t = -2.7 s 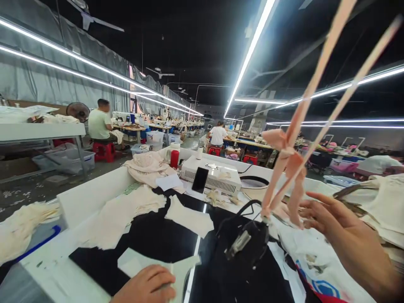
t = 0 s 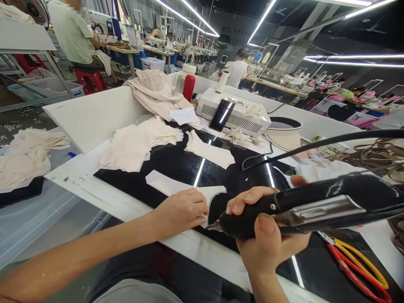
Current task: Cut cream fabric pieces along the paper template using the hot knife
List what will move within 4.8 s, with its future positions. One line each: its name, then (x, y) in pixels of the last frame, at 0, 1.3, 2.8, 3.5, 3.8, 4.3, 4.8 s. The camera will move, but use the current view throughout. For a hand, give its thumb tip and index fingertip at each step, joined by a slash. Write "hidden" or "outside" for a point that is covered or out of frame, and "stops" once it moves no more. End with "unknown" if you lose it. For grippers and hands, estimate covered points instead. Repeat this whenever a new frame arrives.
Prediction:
black hot knife: (312, 208) (307, 211) (308, 203) (306, 204) (341, 203) (286, 174) (286, 174)
cream fabric piece with paper template: (187, 194) (184, 193) (184, 193) (184, 192) (184, 200) (177, 204) (174, 202)
left hand: (209, 217)/(205, 217) (201, 229)/(205, 220) (200, 226)/(204, 221) (199, 227)/(205, 219) (194, 236)/(199, 228) (212, 211)/(221, 208) (208, 207)/(217, 204)
right hand: (257, 205)/(298, 177) (256, 205)/(294, 178) (253, 195)/(292, 173) (247, 199)/(287, 173) (278, 192)/(321, 168) (265, 167)/(292, 161) (261, 168)/(287, 162)

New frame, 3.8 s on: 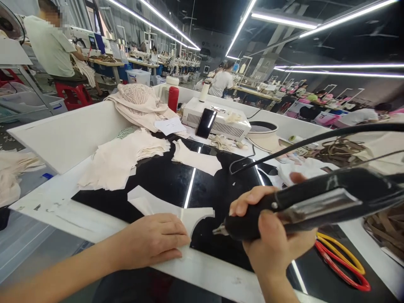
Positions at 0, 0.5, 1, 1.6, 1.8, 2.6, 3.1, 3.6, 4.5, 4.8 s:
black hot knife: (312, 203) (274, 176) (275, 173) (279, 173) (274, 176) (277, 178) (274, 176) (277, 183) (280, 187) (282, 188)
cream fabric piece with paper template: (173, 214) (167, 219) (164, 217) (164, 216) (164, 216) (164, 217) (165, 216) (165, 216) (169, 218) (168, 218)
left hand: (185, 253)/(191, 243) (203, 221)/(212, 218) (200, 218)/(208, 213) (199, 217)/(207, 212) (200, 217)/(208, 212) (200, 218)/(208, 212) (199, 217)/(208, 212) (201, 218)/(208, 212) (192, 213)/(201, 218) (190, 215)/(199, 221)
right hand: (255, 200)/(288, 174) (245, 175)/(267, 167) (242, 176)/(263, 169) (248, 176)/(271, 166) (243, 176)/(263, 170) (247, 178)/(272, 166) (244, 177)/(270, 164) (248, 182)/(273, 166) (249, 185)/(274, 169) (249, 186)/(276, 170)

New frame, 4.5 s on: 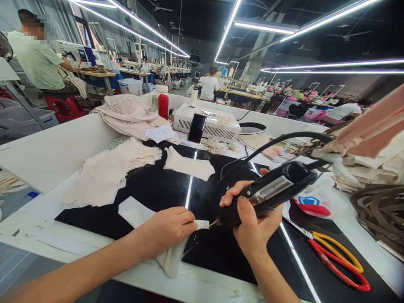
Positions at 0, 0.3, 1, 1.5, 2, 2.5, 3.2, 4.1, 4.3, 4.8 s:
black hot knife: (266, 193) (268, 194) (263, 190) (263, 189) (255, 185) (258, 184) (259, 193) (261, 194) (268, 200) (279, 216)
cream fabric piece with paper template: (162, 231) (162, 231) (162, 231) (162, 231) (161, 231) (161, 230) (161, 230) (161, 231) (163, 231) (167, 223)
left hand: (187, 223)/(196, 228) (184, 226)/(194, 231) (184, 225)/(192, 232) (183, 227)/(196, 230) (185, 227)/(197, 231) (187, 227)/(197, 231) (187, 227)/(197, 231) (182, 225)/(195, 229) (168, 232)/(188, 232) (166, 234)/(187, 232)
right hand: (237, 192)/(260, 174) (237, 193)/(262, 175) (234, 189)/(258, 172) (234, 189)/(258, 172) (229, 186)/(251, 167) (229, 185)/(252, 168) (231, 194)/(250, 175) (231, 194)/(253, 178) (232, 199)/(261, 180) (235, 211)/(273, 190)

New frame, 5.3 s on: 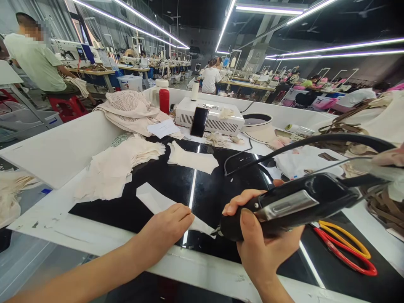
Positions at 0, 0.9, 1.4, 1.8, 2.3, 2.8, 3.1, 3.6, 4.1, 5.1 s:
black hot knife: (288, 207) (280, 195) (258, 186) (262, 184) (258, 186) (250, 181) (248, 178) (241, 178) (245, 185) (240, 181)
left hand: (173, 223)/(191, 224) (201, 270)/(204, 228) (201, 270)/(204, 230) (199, 270)/(204, 230) (198, 268)/(203, 230) (198, 269)/(203, 231) (196, 269)/(201, 231) (196, 270)/(200, 233) (191, 264)/(194, 231) (189, 264)/(194, 231)
right hand: (239, 204)/(278, 185) (237, 194)/(272, 174) (225, 186)/(254, 165) (228, 185)/(257, 164) (226, 186)/(253, 167) (219, 182)/(243, 168) (218, 179)/(244, 163) (212, 180)/(233, 169) (212, 187)/(239, 166) (211, 182)/(234, 166)

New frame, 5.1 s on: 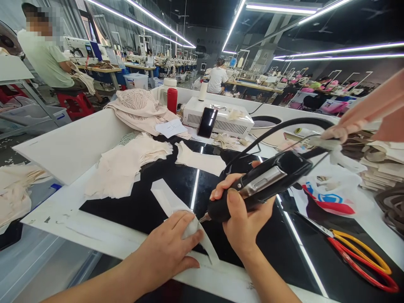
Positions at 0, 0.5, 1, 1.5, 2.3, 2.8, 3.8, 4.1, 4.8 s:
black hot knife: (259, 186) (261, 175) (305, 200) (302, 195) (306, 198) (298, 193) (280, 186) (286, 191) (272, 182)
cream fabric piece with paper template: (180, 220) (181, 222) (185, 221) (193, 221) (192, 219) (190, 222) (190, 225) (189, 228) (190, 228)
left hand: (197, 267)/(202, 234) (171, 225)/(190, 221) (196, 231)/(194, 218) (214, 237)/(220, 241) (210, 237)/(219, 228) (209, 245)/(218, 233) (212, 249)/(219, 231) (205, 244)/(211, 227) (205, 244)/(210, 227)
right hand: (227, 186)/(252, 170) (231, 178)/(253, 171) (268, 197)/(293, 178) (262, 192)/(295, 173) (262, 197)/(296, 175) (259, 192)/(286, 170) (245, 185)/(270, 166) (249, 190)/(276, 169) (239, 180)/(265, 164)

